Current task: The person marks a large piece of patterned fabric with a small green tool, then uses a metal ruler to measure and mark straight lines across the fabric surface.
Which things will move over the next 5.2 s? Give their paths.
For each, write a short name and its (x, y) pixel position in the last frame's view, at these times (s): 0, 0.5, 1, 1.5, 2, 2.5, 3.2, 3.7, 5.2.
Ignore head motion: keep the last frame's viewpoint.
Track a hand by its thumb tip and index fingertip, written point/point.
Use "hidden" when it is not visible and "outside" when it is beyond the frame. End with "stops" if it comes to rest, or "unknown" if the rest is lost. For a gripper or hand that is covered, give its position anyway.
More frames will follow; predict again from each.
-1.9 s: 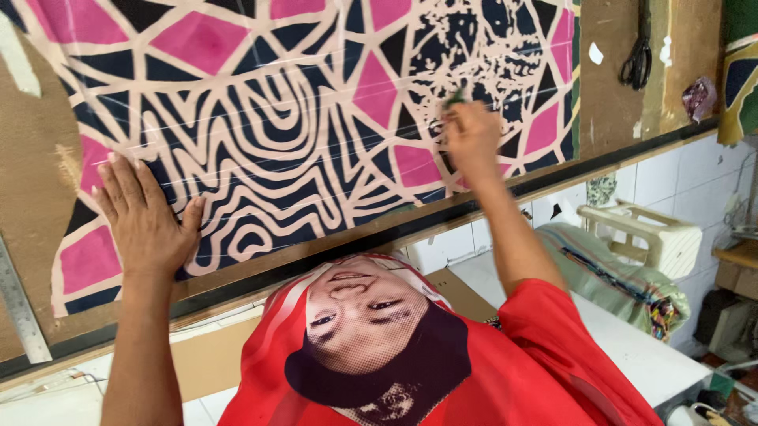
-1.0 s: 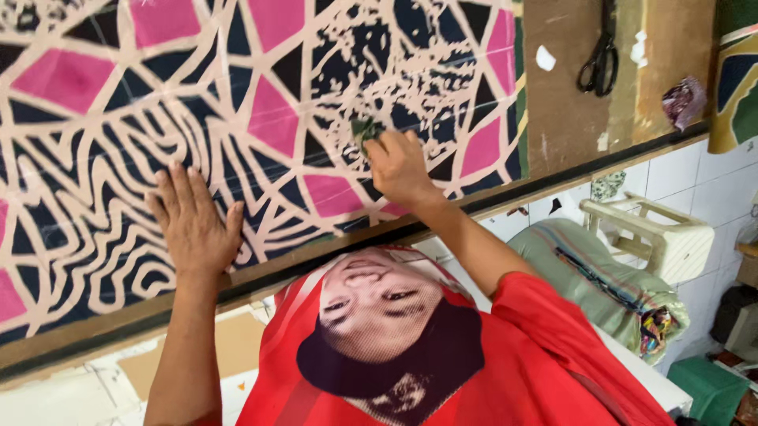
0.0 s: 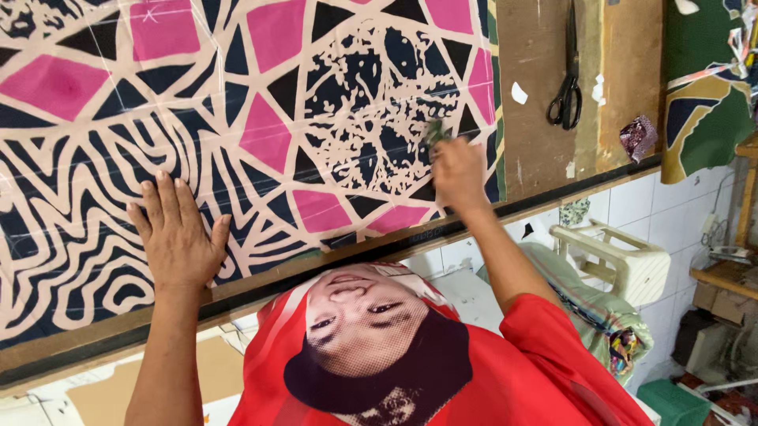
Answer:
small green fabric wad (marking tool): (436, 134) (507, 124) (116, 179) outside outside outside outside outside outside
left hand: (226, 217)/(179, 185) (246, 211)/(199, 176) (31, 248)/outside outside outside outside outside outside outside
right hand: (453, 155)/(452, 146) (502, 147)/(498, 139) (142, 199)/(134, 196) outside outside (3, 176)/outside outside outside outside

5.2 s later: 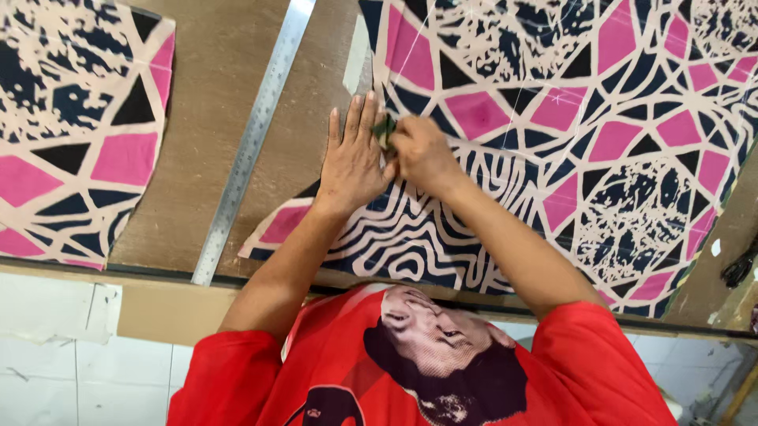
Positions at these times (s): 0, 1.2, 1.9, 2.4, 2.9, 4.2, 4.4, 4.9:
small green fabric wad (marking tool): (385, 128) (396, 123) (409, 138) (581, 177) (583, 178) (587, 258) (572, 251) (653, 254)
left hand: (393, 155)/(376, 101) (389, 151)/(389, 108) (399, 160)/(395, 119) (409, 166)/(411, 131) (505, 189)/(509, 145) (550, 257)/(544, 221) stops
right hand: (396, 134)/(396, 132) (399, 149)/(400, 148) (416, 165)/(416, 156) (570, 190)/(570, 184) (568, 195)/(575, 183) (578, 268)/(585, 262) (574, 260)/(576, 253) (645, 264)/(645, 258)

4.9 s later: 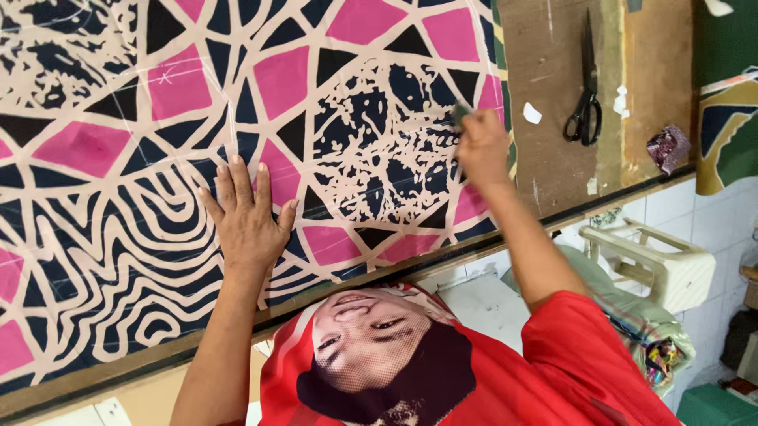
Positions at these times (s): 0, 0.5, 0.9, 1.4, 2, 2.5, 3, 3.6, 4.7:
small green fabric wad (marking tool): (461, 115) (419, 118) (427, 108) (496, 101) (502, 103) (347, 133) (370, 163) (428, 158) (482, 150)
right hand: (462, 132)/(455, 125) (420, 142)/(417, 140) (438, 137)/(433, 126) (495, 118)/(492, 106) (507, 119)/(504, 111) (357, 155)/(354, 157) (383, 176)/(370, 178) (433, 183)/(425, 170) (490, 166)/(484, 158)

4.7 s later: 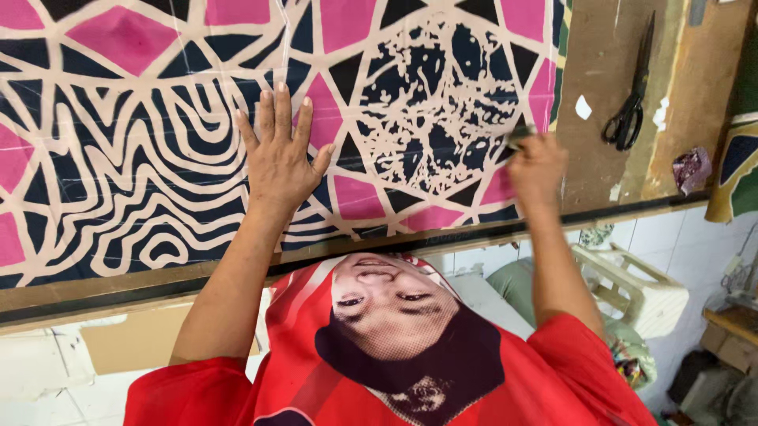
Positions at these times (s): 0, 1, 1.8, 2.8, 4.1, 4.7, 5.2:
small green fabric wad (marking tool): (519, 136) (370, 195) (140, 133) outside outside outside outside
left hand: (330, 147)/(306, 100) (366, 206)/(370, 188) (96, 145)/(49, 114) outside (68, 25)/outside outside outside
right hand: (523, 154)/(519, 145) (365, 213)/(361, 205) (161, 148)/(143, 134) outside (182, 3)/outside outside outside

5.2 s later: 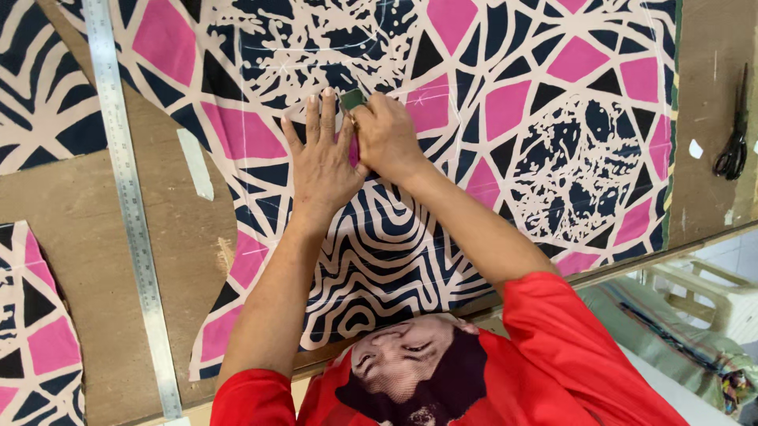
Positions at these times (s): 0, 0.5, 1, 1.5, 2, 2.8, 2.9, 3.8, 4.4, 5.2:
small green fabric wad (marking tool): (352, 102) (407, 75) (487, 81) (488, 89) (379, 87) (474, 92) (485, 95) (449, 163) (415, 180) (470, 170)
left hand: (374, 153)/(351, 107) (372, 153)/(347, 104) (371, 154)/(347, 106) (372, 156)/(349, 107) (359, 147)/(346, 104) (362, 152)/(348, 109) (363, 154)/(349, 110) (455, 201)/(406, 171) (449, 203)/(401, 176) (466, 203)/(400, 180)
right hand: (372, 120)/(362, 110) (405, 101)/(402, 91) (483, 94)/(482, 90) (486, 99)/(484, 92) (393, 115)/(385, 109) (478, 106)/(472, 99) (489, 113)/(482, 104) (467, 169)/(460, 165) (428, 191)/(423, 188) (485, 183)/(477, 179)

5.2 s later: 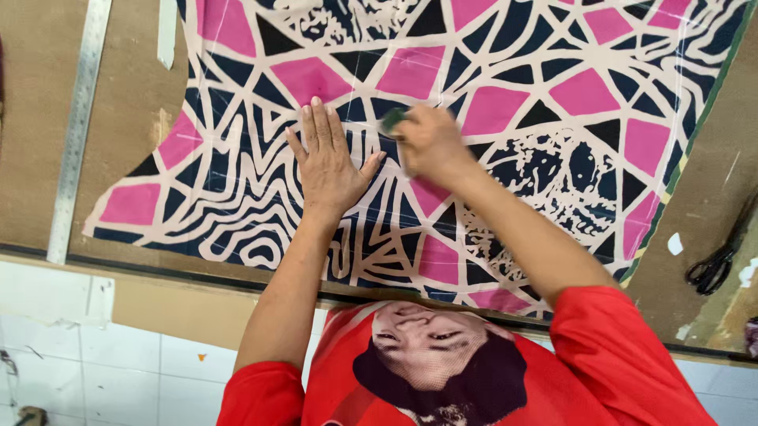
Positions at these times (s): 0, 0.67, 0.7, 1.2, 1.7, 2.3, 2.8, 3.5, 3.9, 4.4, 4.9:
small green fabric wad (marking tool): (392, 121) (419, 91) (420, 89) (411, 109) (412, 91) (436, 45) (419, 68) (462, 16) outside outside outside
left hand: (382, 154)/(322, 107) (427, 142)/(388, 90) (432, 142)/(395, 90) (436, 136)/(402, 87) (443, 137)/(395, 89) (440, 146)/(392, 89) (440, 140)/(394, 84) (437, 141)/(393, 84) outside outside outside
right hand: (405, 140)/(397, 132) (429, 117)/(428, 109) (428, 118)/(427, 111) (429, 108)/(426, 106) (431, 101)/(426, 95) (445, 71)/(441, 62) (429, 85)/(428, 86) (466, 48)/(463, 32) outside outside outside

